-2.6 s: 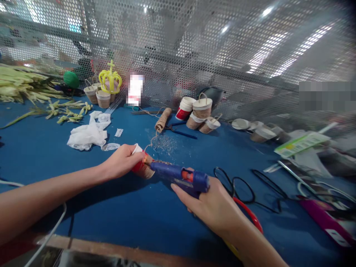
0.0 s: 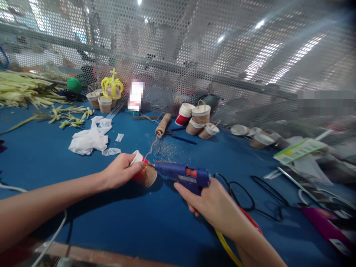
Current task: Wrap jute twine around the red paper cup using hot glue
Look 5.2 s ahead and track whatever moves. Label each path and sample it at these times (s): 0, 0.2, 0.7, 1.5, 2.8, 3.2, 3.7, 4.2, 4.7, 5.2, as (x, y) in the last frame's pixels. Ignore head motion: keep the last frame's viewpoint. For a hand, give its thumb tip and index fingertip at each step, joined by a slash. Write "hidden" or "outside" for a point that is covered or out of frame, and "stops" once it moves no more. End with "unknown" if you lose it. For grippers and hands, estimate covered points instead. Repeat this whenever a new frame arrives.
red paper cup wrapped in twine: (144, 171) (144, 171) (142, 168) (146, 175) (147, 181) (149, 183) (150, 181) (143, 162) stops
blue hot glue gun: (185, 175) (185, 176) (200, 148) (194, 157) stops
jute twine strand: (152, 148) (152, 148) (152, 148) (154, 148) (159, 160) (158, 159) (156, 159) (156, 145) stops
left hand: (144, 164)/(144, 173) (144, 164)/(144, 173) (143, 159)/(140, 169) (146, 167)/(138, 177) (149, 168)/(148, 176) (150, 171)/(148, 181) (148, 173)/(144, 183) (141, 150)/(144, 156) (142, 152)/(146, 157) (143, 154)/(145, 159)
right hand: (174, 184)/(186, 198) (175, 184)/(187, 199) (196, 156)/(198, 162) (153, 156)/(154, 164) (161, 154)/(161, 158) (158, 156)/(158, 160) (153, 159)/(154, 163) (149, 165)/(153, 150) (150, 168)/(151, 150) (149, 169)/(152, 151)

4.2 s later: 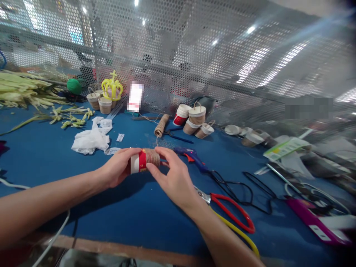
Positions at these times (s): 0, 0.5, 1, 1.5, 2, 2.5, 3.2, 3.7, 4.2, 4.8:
red paper cup wrapped in twine: (145, 160) (146, 162) (146, 162) (145, 160) (144, 160) (146, 161) (147, 160) (148, 158) (150, 167) (151, 181)
jute twine strand: (157, 144) (157, 145) (157, 145) (157, 143) (157, 143) (158, 144) (160, 142) (160, 141) (161, 146) (150, 151)
left hand: (143, 149)/(145, 154) (144, 151)/(148, 156) (145, 152)/(147, 157) (141, 149)/(146, 153) (141, 150)/(147, 152) (144, 154)/(150, 155) (146, 157)/(148, 155) (147, 163)/(151, 157) (142, 175)/(149, 175) (152, 177)/(147, 185)
right hand: (150, 163)/(154, 148) (151, 166)/(152, 149) (151, 166)/(153, 150) (154, 162)/(156, 148) (152, 165)/(155, 148) (152, 166)/(155, 150) (152, 168)/(155, 149) (159, 164)/(159, 147) (171, 155)/(163, 156) (157, 156)/(147, 154)

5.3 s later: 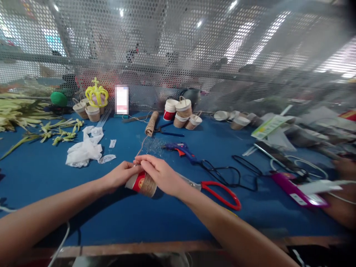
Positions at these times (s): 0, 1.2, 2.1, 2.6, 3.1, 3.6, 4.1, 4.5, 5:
red paper cup wrapped in twine: (142, 182) (152, 190) (138, 172) stops
blue hot glue gun: (182, 148) (182, 148) (182, 140) (171, 169) (168, 172) (169, 173) (171, 168) stops
jute twine strand: (138, 154) (139, 155) (144, 150) stops
left hand: (146, 166)/(142, 177) (151, 178)/(144, 193) (136, 160)/(136, 174) (133, 157)/(138, 169) (134, 157)/(141, 169) (134, 158)/(142, 169) (133, 160)/(133, 176) (133, 161)/(133, 176) (132, 160)/(128, 176)
right hand: (142, 162)/(133, 160) (142, 148)/(137, 148) (175, 152)/(178, 157) (162, 177)/(170, 183) (161, 181)/(167, 185) (161, 180)/(168, 185) (163, 176)/(173, 185) (163, 178)/(172, 185) (163, 179)/(172, 186)

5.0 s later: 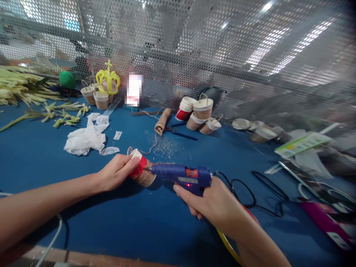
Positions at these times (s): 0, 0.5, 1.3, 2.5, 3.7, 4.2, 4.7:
blue hot glue gun: (185, 175) (186, 175) (184, 180) (188, 172) (186, 173) (181, 183) (185, 178)
left hand: (138, 158)/(131, 174) (139, 158)/(134, 176) (140, 157)/(140, 175) (139, 161)/(130, 177) (139, 160)/(135, 177) (140, 158)/(143, 173) (140, 157)/(135, 176)
right hand: (174, 187)/(184, 198) (174, 185)/(185, 197) (174, 189)/(183, 197) (177, 180)/(185, 192) (176, 184)/(185, 194) (174, 192)/(181, 198) (174, 187)/(185, 198)

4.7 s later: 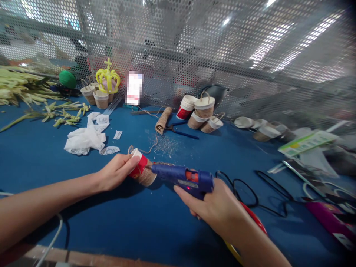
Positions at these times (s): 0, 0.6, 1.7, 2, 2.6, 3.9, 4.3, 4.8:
red paper cup wrapped in twine: (142, 168) (143, 169) (143, 171) (143, 170) (142, 169) (142, 171) (144, 170) (144, 178)
blue hot glue gun: (186, 178) (186, 179) (186, 167) (188, 171) (183, 181) (194, 151) (197, 155) (197, 155)
jute twine strand: (154, 146) (154, 146) (154, 146) (154, 146) (154, 146) (154, 146) (154, 146) (141, 157)
left hand: (140, 157)/(136, 176) (140, 157)/(143, 175) (138, 162)/(131, 178) (139, 160)/(138, 176) (141, 158)/(151, 170) (143, 180)/(136, 181) (136, 182)/(139, 181) (138, 189)/(138, 191)
right hand: (175, 187)/(186, 199) (175, 188)/(186, 198) (175, 176)/(188, 195) (177, 181)/(187, 195) (172, 193)/(181, 198) (195, 151)/(198, 155) (162, 168)/(156, 160) (140, 164)/(142, 170)

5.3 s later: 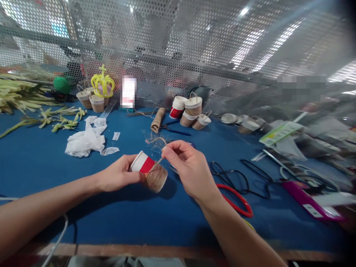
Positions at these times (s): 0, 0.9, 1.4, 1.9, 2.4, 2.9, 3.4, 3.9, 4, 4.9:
red paper cup wrapped in twine: (150, 172) (151, 173) (151, 174) (151, 174) (150, 175) (150, 174) (146, 162) (142, 168) (142, 168) (141, 165)
jute twine strand: (161, 157) (162, 159) (160, 156) (157, 155) (155, 155) (154, 153) (147, 142) stops
left hand: (147, 179)/(152, 173) (150, 181)/(150, 177) (148, 182)/(149, 181) (146, 185)/(148, 184) (149, 181)/(149, 178) (147, 183)/(146, 181) (145, 161)/(148, 160) (146, 158)/(143, 166) (145, 156)/(142, 165) (141, 152)/(141, 165)
right hand: (163, 147)/(164, 153) (163, 149)/(165, 155) (160, 152)/(161, 158) (158, 154)/(159, 162) (155, 155)/(156, 161) (158, 151)/(154, 157) (150, 170)/(149, 152) (144, 185)/(140, 155) (144, 184)/(140, 155) (191, 151)/(193, 150)

